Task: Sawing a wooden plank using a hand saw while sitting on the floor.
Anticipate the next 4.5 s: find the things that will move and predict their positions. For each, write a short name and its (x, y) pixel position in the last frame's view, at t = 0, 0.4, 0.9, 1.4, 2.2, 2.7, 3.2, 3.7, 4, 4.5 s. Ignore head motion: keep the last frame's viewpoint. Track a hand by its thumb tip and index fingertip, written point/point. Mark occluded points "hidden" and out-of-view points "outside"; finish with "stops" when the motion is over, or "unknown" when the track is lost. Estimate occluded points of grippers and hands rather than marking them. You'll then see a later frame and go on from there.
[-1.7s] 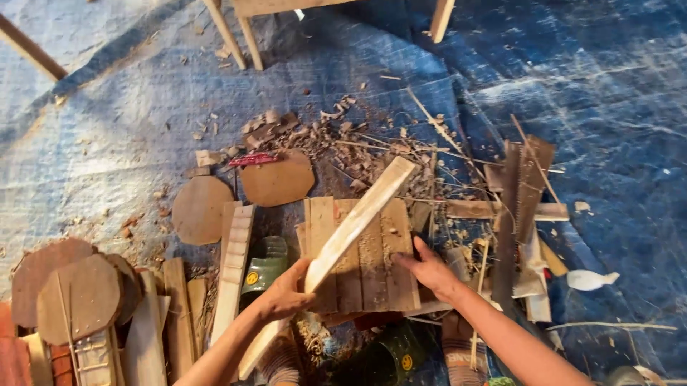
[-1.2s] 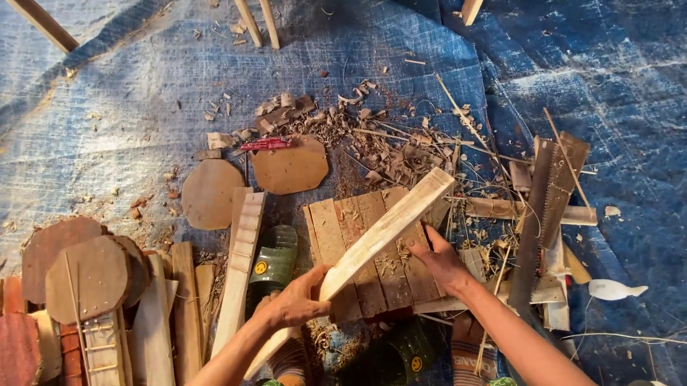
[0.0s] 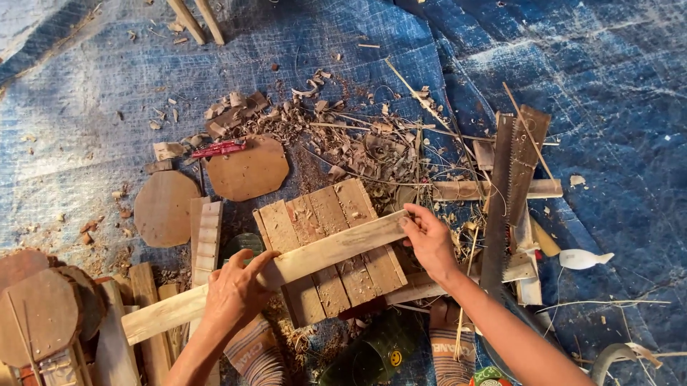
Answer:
long pale wooden plank: (274, 273) (281, 272) (282, 271) (288, 272) (277, 274) (280, 274) (279, 271) (283, 268) stops
hand saw with pale handle: (497, 214) (497, 214) (497, 214) (489, 234) (488, 261) (418, 218) (442, 208) (441, 220) (404, 198) (395, 218)
left hand: (270, 292)/(276, 252) (328, 277)/(330, 249) (378, 228)/(376, 212) (384, 233)/(375, 215) (376, 216)/(368, 209) (375, 214)/(364, 207) (378, 213)/(367, 202) (379, 211)/(374, 196) (377, 208)/(369, 200) (380, 204)/(371, 200)
right hand: (403, 224)/(400, 205) (398, 220)/(396, 208) (445, 268)/(447, 254) (491, 328)/(501, 303) (495, 346)/(512, 312) (459, 319)/(460, 297) (479, 293)/(487, 266) (473, 312)/(479, 288) (444, 305)/(448, 286) (440, 313)/(446, 288)

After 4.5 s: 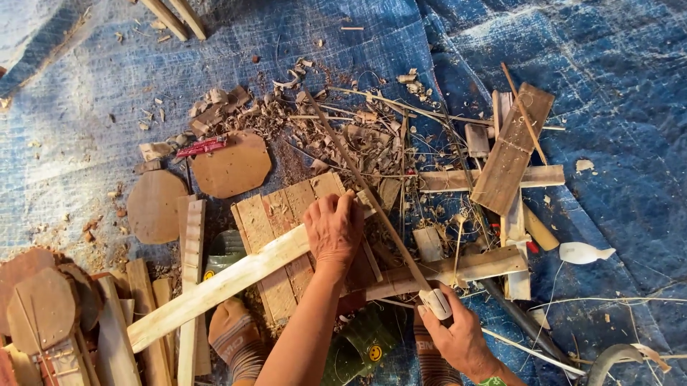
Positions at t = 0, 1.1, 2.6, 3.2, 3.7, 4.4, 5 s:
long pale wooden plank: (254, 267) (263, 262) (241, 264) (244, 263) (245, 262) (248, 259) (249, 259)
hand saw with pale handle: (379, 212) (455, 223) (418, 216) (432, 222) (398, 215) stops
left hand: (359, 200)/(351, 195) (381, 213)/(373, 208) (360, 215)/(354, 203) (358, 215)/(356, 202) stops
right hand: (423, 313)/(432, 286) (471, 368)/(488, 345) (428, 309)/(441, 285) (434, 320)/(455, 295) (422, 323)/(441, 306) (425, 325)/(444, 308) (427, 329)/(444, 311)

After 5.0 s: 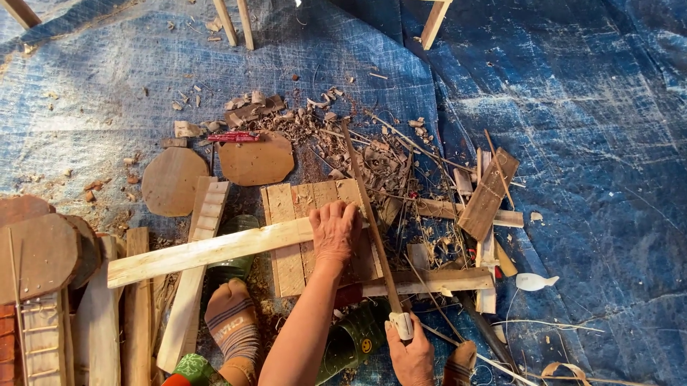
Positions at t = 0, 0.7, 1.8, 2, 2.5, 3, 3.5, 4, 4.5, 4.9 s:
hand saw with pale handle: (374, 229) (373, 227) (373, 226) (373, 225) (375, 226) (373, 221) (371, 214) (371, 214) (371, 211) (371, 206)
right hand: (389, 330)/(403, 316) (388, 327)/(402, 314) (387, 324)/(402, 312) (387, 324)/(401, 313) (388, 324)/(404, 312) (386, 319)/(400, 308) (384, 312)/(396, 301) (384, 311)/(395, 300) (383, 309)/(395, 297) (382, 305)/(395, 294)

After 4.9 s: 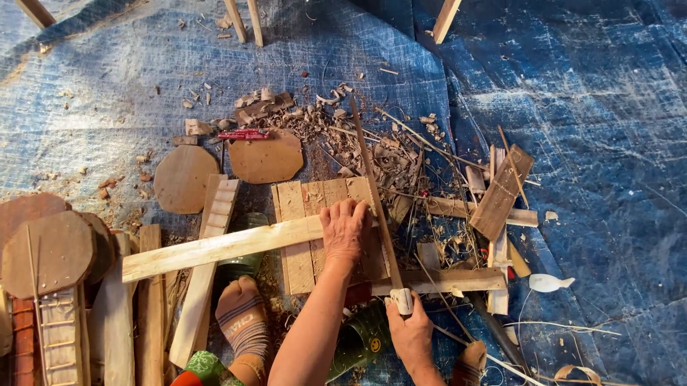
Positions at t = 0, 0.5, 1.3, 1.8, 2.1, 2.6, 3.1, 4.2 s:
hand saw with pale handle: (379, 206) (379, 207) (394, 219) (390, 232) (389, 232) (388, 228) stops
right hand: (390, 306)/(402, 295) (388, 304)/(402, 294) (404, 326)/(415, 317) (402, 338)/(419, 325) (402, 337)/(417, 325) (400, 329)/(413, 318) stops

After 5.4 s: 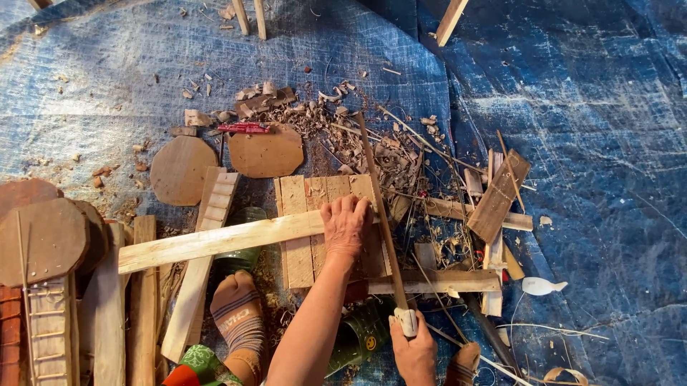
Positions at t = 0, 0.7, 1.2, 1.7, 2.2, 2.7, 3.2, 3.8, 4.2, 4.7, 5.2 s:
hand saw with pale handle: (384, 223) (386, 225) (384, 217) (381, 207) (382, 207) (403, 227) (395, 240) stops
right hand: (392, 324)/(404, 315) (391, 324)/(403, 315) (389, 316)/(403, 307) (389, 307)/(401, 296) (387, 308)/(400, 299) (408, 337)/(419, 321) (402, 346)/(415, 331) (403, 352)/(416, 337) (404, 350)/(419, 334) (404, 353)/(418, 337) (404, 347)/(417, 333)

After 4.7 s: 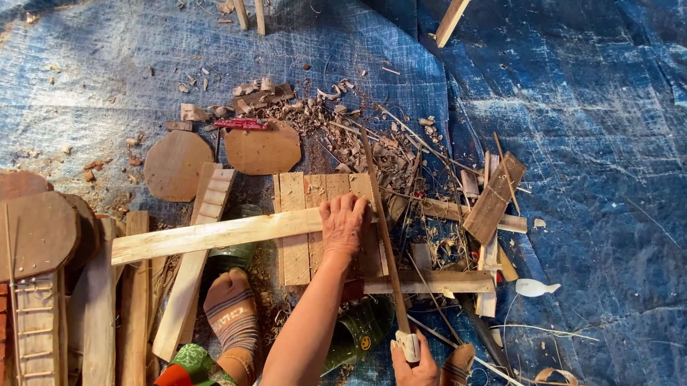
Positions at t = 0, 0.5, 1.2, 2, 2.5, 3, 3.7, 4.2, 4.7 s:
hand saw with pale handle: (388, 242) (387, 238) (386, 229) (383, 223) (383, 221) (383, 214) (384, 221) (384, 214) (385, 214)
right hand: (395, 350)/(409, 334) (395, 344)/(408, 330) (391, 334)/(408, 318) (389, 328)/(401, 312) (387, 324)/(398, 313) (387, 318)/(397, 308) (388, 325)/(400, 313) (388, 318)/(404, 309) (388, 319)/(403, 311)

